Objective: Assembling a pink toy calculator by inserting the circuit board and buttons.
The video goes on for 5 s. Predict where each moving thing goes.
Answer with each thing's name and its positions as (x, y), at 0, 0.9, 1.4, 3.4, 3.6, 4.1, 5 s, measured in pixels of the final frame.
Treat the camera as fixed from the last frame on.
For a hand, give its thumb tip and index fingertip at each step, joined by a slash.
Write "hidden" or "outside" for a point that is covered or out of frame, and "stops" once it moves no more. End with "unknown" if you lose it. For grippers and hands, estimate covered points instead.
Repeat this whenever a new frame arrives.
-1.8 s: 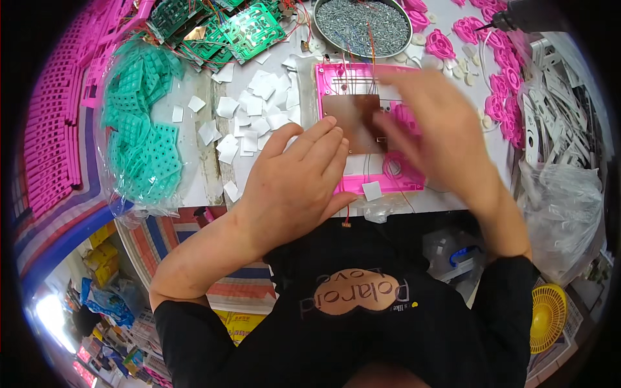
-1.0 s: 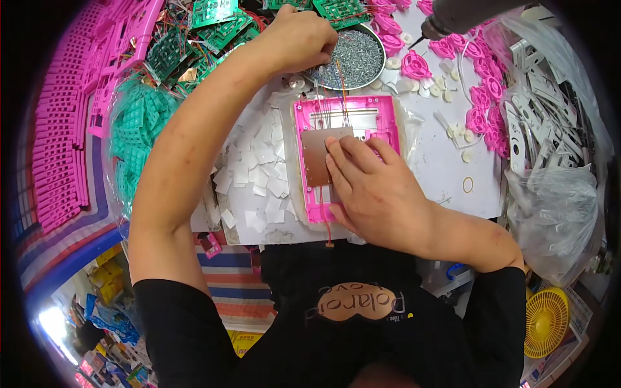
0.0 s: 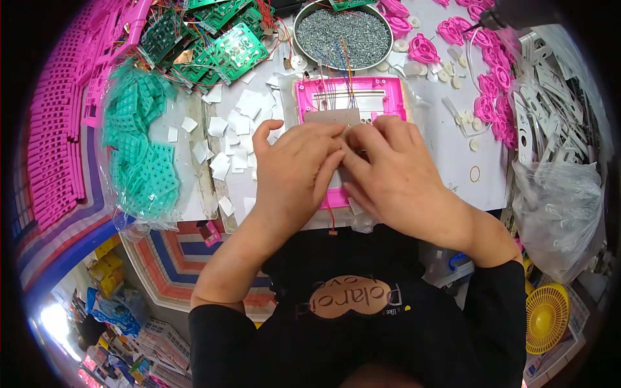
dark gray electric screwdriver: (524, 12) (474, 126) (457, 120) (534, 145) (522, 73) (504, 25) (425, 37)
left hand: (337, 156)/(335, 152) (339, 165)/(336, 160) (341, 167)/(333, 164) (358, 165)/(358, 155) (328, 47)/(326, 31) (330, 14)/(315, 19) (332, 183)/(328, 176)
right hand: (358, 181)/(350, 149) (369, 184)/(348, 36) (320, 178)/(313, 68) (471, 218)/(405, 5) (521, 129)/outside unknown

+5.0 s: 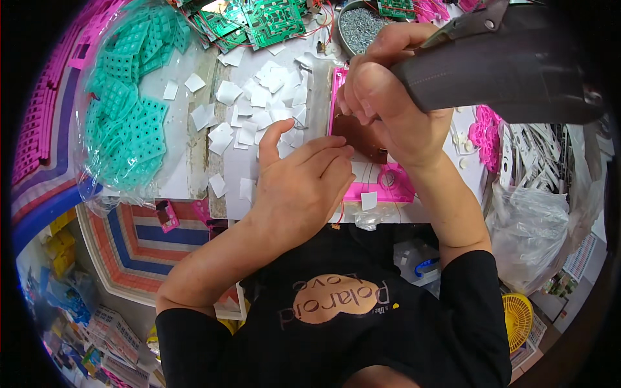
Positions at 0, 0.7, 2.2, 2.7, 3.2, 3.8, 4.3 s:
dark gray electric screwdriver: (485, 73) (532, 173) (521, 99) hidden hidden (525, 104) (525, 104)
small square copper-colored circuit board: (369, 200) (369, 200) hidden (352, 162) (355, 161) (359, 162) (365, 171)
left hand: (344, 175)/(343, 167) (354, 161)/(359, 154) (355, 202)/(366, 188) (337, 165)/(342, 158) (349, 172)/(344, 164) (343, 174)/(342, 168) (356, 173)/(357, 169)
right hand: (362, 72)/(379, 40) (504, 200)/(517, 118) (502, 112)/(515, 49) (365, 163)/(361, 159) (364, 168)/(365, 164) (367, 166)/(366, 163) (370, 182)/(370, 163)

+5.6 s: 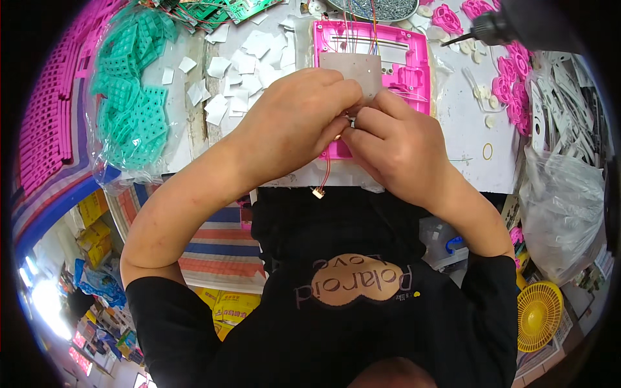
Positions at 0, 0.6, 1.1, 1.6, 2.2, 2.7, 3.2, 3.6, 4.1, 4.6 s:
small square copper-colored circuit board: (349, 120) (343, 122) (338, 124) (337, 123) (336, 122) (337, 124) stops
tiny switch board with red wires: (318, 193) (318, 193) (304, 172) (308, 67) (298, 70) (350, 90) (398, 97) (402, 129) (404, 158) hidden
left hand: (338, 121)/(347, 107) (339, 119)/(348, 99) (312, 163)/(306, 161) (340, 70)/(344, 89) (316, 80)/(324, 82) (336, 107)/(336, 103) (335, 93)/(337, 86) (327, 133)/(341, 122) (323, 138)/(342, 118) (376, 191)/(406, 157)
right hand: (361, 146)/(360, 141) (362, 149)/(352, 141) (367, 153)/(346, 124) (365, 157)/(343, 121) (369, 160)/(347, 119) (371, 160)/(350, 126) (402, 120)/(406, 102) (407, 164)/(413, 153) (405, 164)/(408, 150) (411, 162)/(408, 152)

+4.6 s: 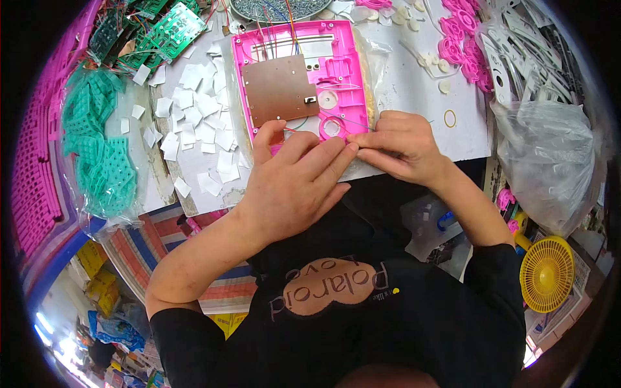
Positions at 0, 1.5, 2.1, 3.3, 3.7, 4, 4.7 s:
left hand: (335, 188)/(354, 147) (274, 36)/(264, 33) (285, 50)/(290, 37) (294, 54)/(294, 48) (308, 63)/(312, 57) (308, 64)/(309, 58) (317, 53)/(302, 47)
right hand: (364, 150)/(357, 141) (291, 102)/(290, 92) (315, 25)/(309, 16) (329, 99)/(330, 94) (330, 97)/(339, 95) (334, 85)/(332, 77) (326, 65)/(325, 54)

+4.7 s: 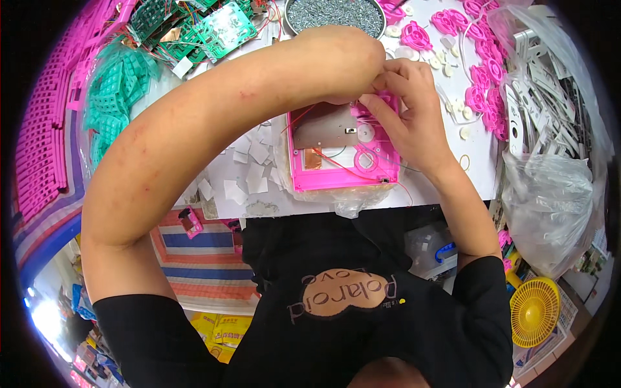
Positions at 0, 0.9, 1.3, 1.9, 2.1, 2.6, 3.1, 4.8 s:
left hand: (360, 85)/(346, 76) (345, 84)/(338, 80) (351, 79)/(349, 72) (305, 128)/(312, 111) (307, 129)/(308, 108) (335, 90)/(331, 73) (337, 99)/(334, 92) (304, 93)/(304, 86)
right hand: (367, 99)/(368, 89) (368, 118)/(360, 98) (366, 124)/(357, 97) (300, 61)/(317, 47) (296, 61)/(304, 52) (358, 91)/(359, 77) (370, 109)/(355, 81) (487, 133)/(455, 127)

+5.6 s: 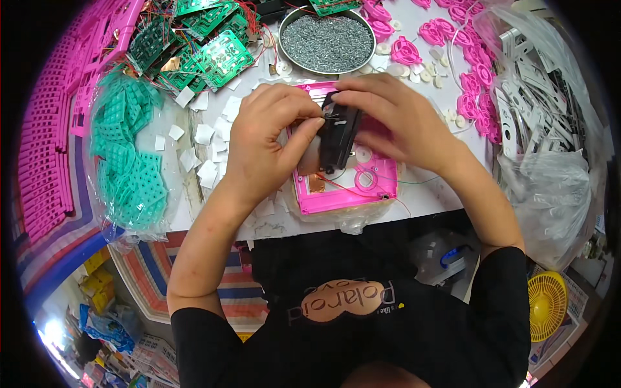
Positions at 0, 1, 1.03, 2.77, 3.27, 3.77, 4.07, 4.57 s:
dark gray electric screwdriver: (537, 54) (537, 54) (537, 54) (513, 32) (502, 139) (498, 144) (463, 125) (432, 99)
left hand: (317, 122)/(315, 116) (303, 148)/(315, 129) (303, 152)/(314, 131) (327, 43)/(311, 43) (340, 166)/(342, 157) (342, 163)/(341, 157) (342, 161)/(326, 131) (331, 166)/(318, 132)
right hand: (358, 139)/(343, 102) (368, 161)/(345, 123) (366, 162)/(341, 125) unknown

